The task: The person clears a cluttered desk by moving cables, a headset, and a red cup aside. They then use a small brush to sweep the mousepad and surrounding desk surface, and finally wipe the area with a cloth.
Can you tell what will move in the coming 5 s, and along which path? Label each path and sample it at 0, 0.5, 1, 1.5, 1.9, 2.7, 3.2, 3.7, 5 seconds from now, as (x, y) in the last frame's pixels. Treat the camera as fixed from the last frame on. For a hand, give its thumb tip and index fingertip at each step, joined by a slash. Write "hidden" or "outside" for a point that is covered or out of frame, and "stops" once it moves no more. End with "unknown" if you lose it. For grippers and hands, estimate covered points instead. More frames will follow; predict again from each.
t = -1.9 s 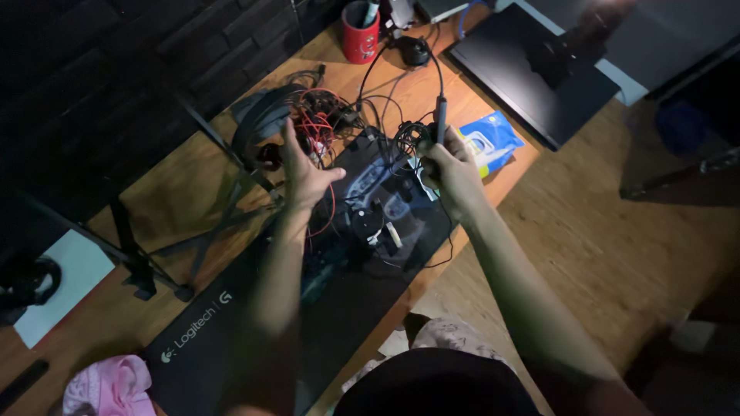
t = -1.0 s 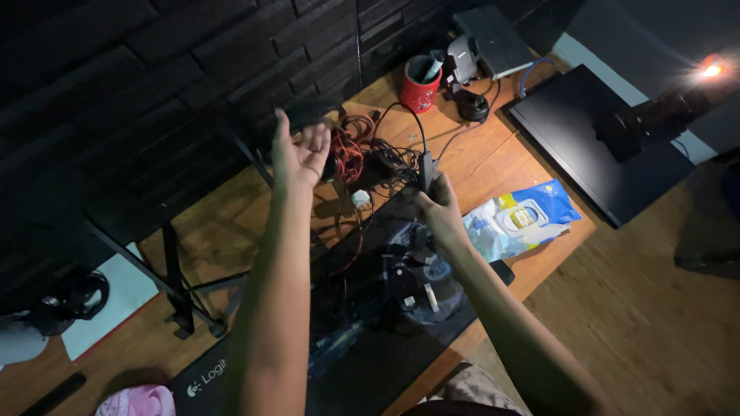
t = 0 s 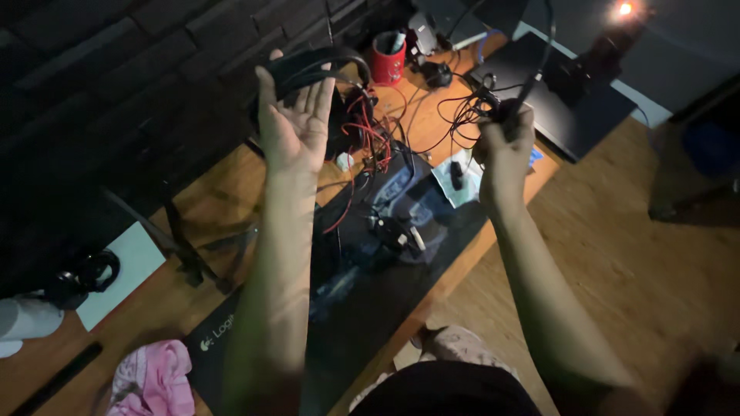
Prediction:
black headset with red cable: (314, 95) (313, 121) (277, 115) (270, 110) (274, 105) (309, 128) (285, 162) (278, 162) (271, 176)
flat black hub with cable: (509, 113) (395, 165) (392, 150) (388, 135) (386, 122) (429, 126) hidden hidden (415, 119)
left hand: (255, 72)/(280, 49) (264, 97)/(284, 74) (232, 101)/(255, 74) (228, 106)/(242, 80) (222, 101)/(232, 69) (278, 111)/(290, 90) (242, 147)/(270, 130) (237, 154)/(255, 133) (221, 161)/(236, 140)
right hand: (486, 123)/(502, 116) (376, 188)/(387, 170) (349, 169)/(340, 166) (346, 166)/(337, 156) (388, 116)/(373, 123) (412, 147)/(421, 143) (377, 219)/(374, 171) (379, 235)/(370, 183) (389, 134)/(395, 117)

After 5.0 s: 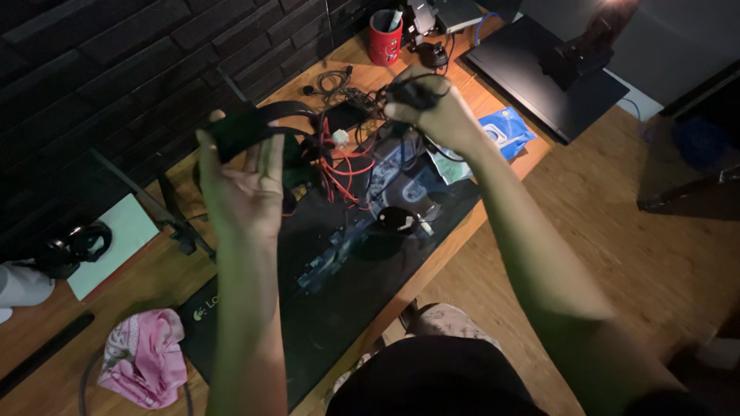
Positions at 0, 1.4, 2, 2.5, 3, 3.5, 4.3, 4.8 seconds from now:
black headset with red cable: (261, 153) (241, 190) (261, 221) stops
flat black hub with cable: (414, 95) (357, 155) (416, 114) (354, 185) (293, 162) (226, 136) hidden hidden
left hand: (201, 136)/(218, 112) (206, 170)/(248, 180) (314, 189)/(307, 182) (355, 152)/(346, 155) (289, 98)/(294, 107) (206, 75)/(202, 61) (329, 195)/(280, 163) (349, 187)/(352, 162)
right hand: (386, 110)/(392, 92) (358, 167)/(358, 154) (398, 84)/(401, 85) (362, 204)/(354, 178) (393, 204)/(394, 192) (422, 170)/(433, 169) (416, 176)/(416, 169) (412, 206)/(407, 196)

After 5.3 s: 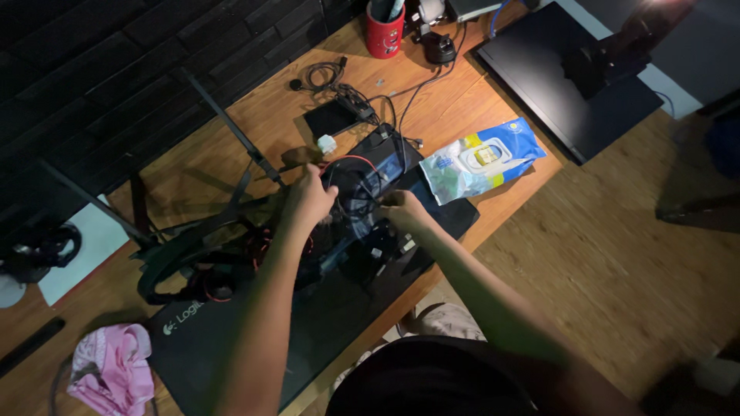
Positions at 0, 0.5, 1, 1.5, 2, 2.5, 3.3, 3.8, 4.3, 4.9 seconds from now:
black cable with looped end: hidden hidden hidden hidden (377, 172) (391, 149) (409, 132) (419, 135) (418, 153) (406, 166)
left hand: (337, 186)/(313, 163) (321, 183)/(313, 187) (337, 197)/(336, 197) (327, 210)/(309, 187) (325, 211)/(330, 202) (320, 244)/(330, 239) (349, 255)/(341, 241) (371, 220)/(354, 197) (348, 203)/(350, 202) (339, 167)/(333, 172)
right hand: (378, 212)/(380, 207) (362, 226)/(360, 215) (351, 201)/(351, 170) (348, 214)/(337, 187) (375, 171)/(362, 164) (396, 145)/(386, 144) (413, 138)/(402, 141) (426, 145)/(430, 138) (429, 160)/(417, 139) (407, 180)/(410, 168)

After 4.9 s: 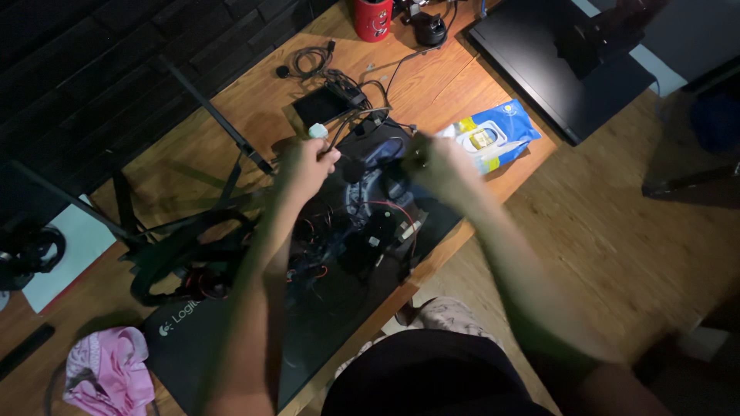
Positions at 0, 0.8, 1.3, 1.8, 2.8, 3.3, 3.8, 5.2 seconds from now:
black cable with looped end: (405, 150) (364, 154) (345, 151) (399, 81) (400, 82) (409, 91) (372, 132) (398, 86)
left hand: (337, 152)/(331, 157) (358, 178)/(354, 159) (354, 196)/(372, 183) (368, 216)/(369, 208) (371, 240)/(384, 227) (358, 236)/(376, 199) (335, 151)/(349, 133) (338, 224)/(337, 218)
right hand: (406, 165)/(409, 152) (372, 155)/(346, 164) (346, 164)/(348, 151) (402, 54)/(400, 49) (415, 67)/(408, 62) (425, 87)/(421, 77) (369, 160)/(364, 153) (373, 253)/(363, 206)

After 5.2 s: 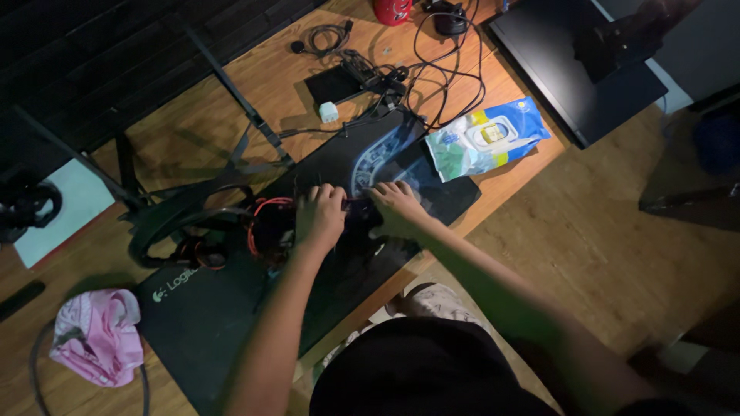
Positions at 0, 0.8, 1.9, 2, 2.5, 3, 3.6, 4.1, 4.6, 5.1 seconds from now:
black headset with red cable: (191, 229) (191, 229) (248, 174) (253, 173) (290, 172) (372, 163) outside outside outside outside
left hand: (341, 205)/(340, 198) (311, 169)/(306, 158) (235, 180)/(227, 171) (243, 184)/(246, 178) (282, 185)/(301, 180) (372, 156)/(391, 140) outside outside outside outside
right hand: (374, 236)/(366, 188) (378, 187)/(389, 172) (344, 205)/(380, 172) (344, 202)/(376, 176) (339, 191)/(334, 178) (392, 152)/(388, 140) (685, 168)/(665, 168) outside outside outside

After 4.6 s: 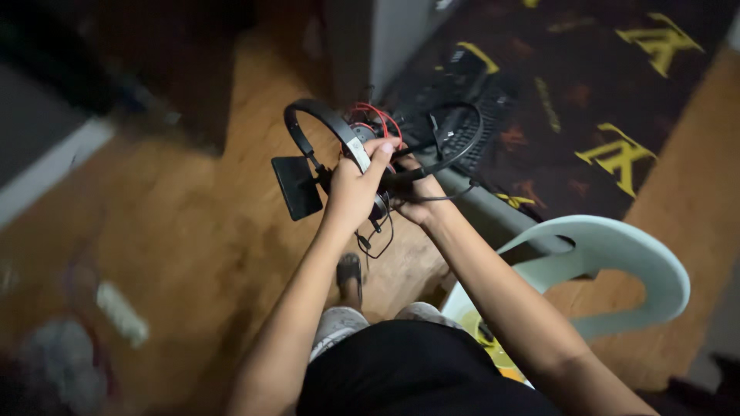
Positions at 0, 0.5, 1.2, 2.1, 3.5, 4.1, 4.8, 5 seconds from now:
black headset with red cable: (370, 144) (526, 90) (571, 153) (550, 131) hidden hidden hidden hidden
left hand: (386, 147)/(395, 142) (530, 91)/(536, 98) (566, 135)/(561, 134) (490, 98)/(485, 103) outside outside outside outside
right hand: (398, 156)/(387, 157) (546, 113)/(530, 112) (580, 161)/(585, 161) (527, 116)/(541, 120) outside outside outside outside

